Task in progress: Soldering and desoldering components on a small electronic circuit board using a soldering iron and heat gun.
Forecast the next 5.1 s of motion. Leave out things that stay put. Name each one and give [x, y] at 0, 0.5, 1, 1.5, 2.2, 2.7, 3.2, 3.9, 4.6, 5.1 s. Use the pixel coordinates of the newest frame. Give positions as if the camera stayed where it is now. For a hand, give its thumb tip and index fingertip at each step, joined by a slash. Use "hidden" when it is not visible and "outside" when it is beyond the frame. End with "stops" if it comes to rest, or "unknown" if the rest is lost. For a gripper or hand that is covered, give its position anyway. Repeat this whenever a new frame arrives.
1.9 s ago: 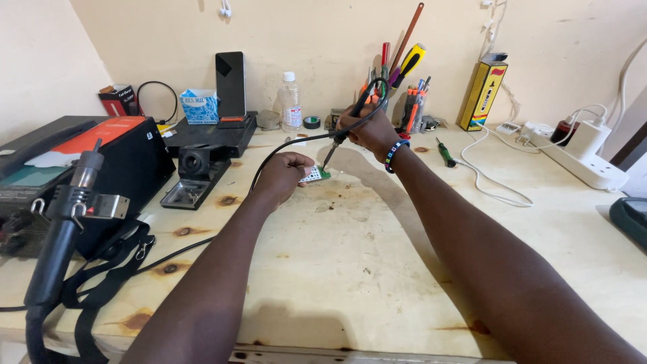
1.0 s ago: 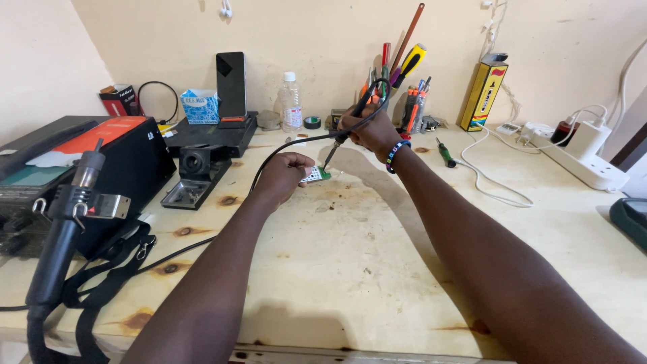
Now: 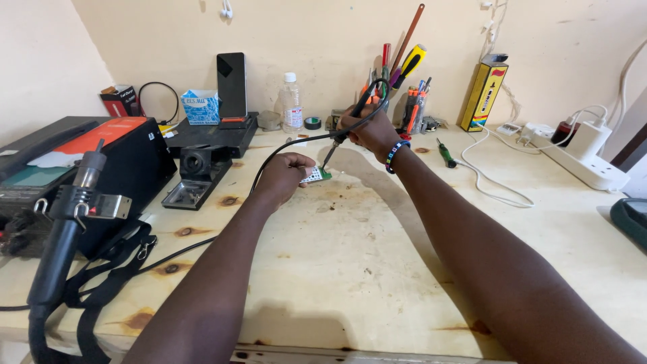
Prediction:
black soldering iron: [349, 123] [367, 107] [362, 109] [348, 132] [344, 137] [375, 129] [348, 134] [344, 135] [363, 119] [362, 122]
right hand: [340, 122]/[340, 128] [358, 107]/[356, 119] [347, 109]/[351, 113] [338, 137]/[333, 131] [334, 137]/[332, 131] [358, 123]/[362, 131] [337, 129]/[340, 131] [330, 137]/[330, 131] [364, 99]/[370, 109] [364, 104]/[370, 113]

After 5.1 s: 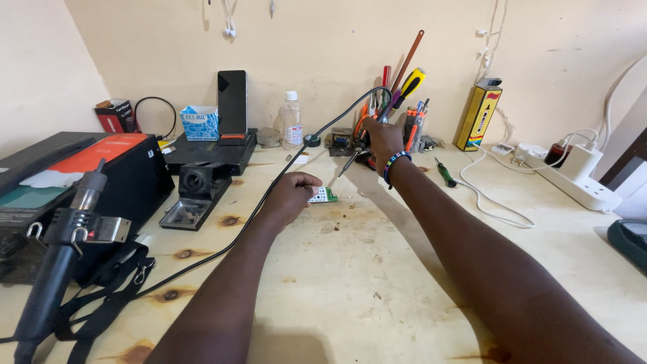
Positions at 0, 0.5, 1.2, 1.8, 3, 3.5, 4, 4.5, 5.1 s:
black soldering iron: [364, 143] [369, 133] [358, 139] [366, 126] [367, 125] [373, 123] [378, 101] [299, 103] [400, 53]
small green and white circuit board: [322, 195] [324, 195] [324, 194] [326, 196] [324, 197] [328, 210] [331, 221] [315, 223] [315, 223]
left hand: [315, 192]/[321, 186] [316, 192]/[321, 186] [313, 189]/[319, 183] [322, 191]/[327, 187] [323, 203]/[330, 188] [323, 188]/[331, 185] [321, 195]/[330, 185] [332, 177]/[335, 187] [244, 145]/[259, 150]
right hand: [366, 126]/[372, 134] [366, 127]/[366, 139] [348, 133]/[348, 137] [358, 119]/[356, 124] [358, 119]/[358, 122] [364, 121]/[364, 125] [364, 95]/[369, 108] [287, 100]/[292, 98] [409, 33]/[401, 46]

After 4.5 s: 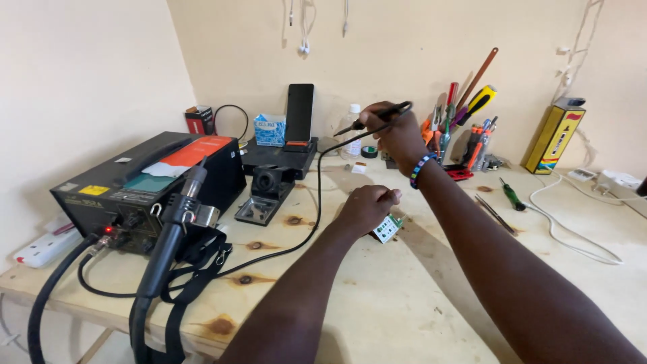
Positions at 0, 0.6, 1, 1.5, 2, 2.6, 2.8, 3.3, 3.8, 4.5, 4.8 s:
black soldering iron: [372, 118] [479, 74] [361, 118] [263, 165] [253, 197] stops
small green and white circuit board: [386, 229] [386, 229] [386, 229] [386, 229] [386, 229] [399, 224] [403, 222] [432, 213] [437, 219] [429, 213] [425, 214]
thin piece of solder wire: hidden hidden [398, 238] hidden hidden [383, 166] [427, 170] [324, 177] stops
left hand: [396, 190]/[396, 200] [315, 154]/[325, 159] [416, 223]/[423, 235] [402, 240]/[403, 231] [434, 244]/[431, 237] [356, 164]/[391, 156] [397, 168]/[437, 160] [373, 210]/[371, 207] [438, 215]/[432, 207] [416, 217]/[412, 196] [414, 210]/[411, 197]
right hand: [361, 115]/[364, 113] [489, 55]/[479, 67] [356, 115]/[357, 110] [258, 173]/[262, 170] [344, 167]/[336, 159] [396, 235]/[393, 217] [409, 213]/[405, 200] [432, 206]/[434, 195] [438, 205]/[443, 186] [431, 207]/[430, 198] [425, 208]/[424, 200]

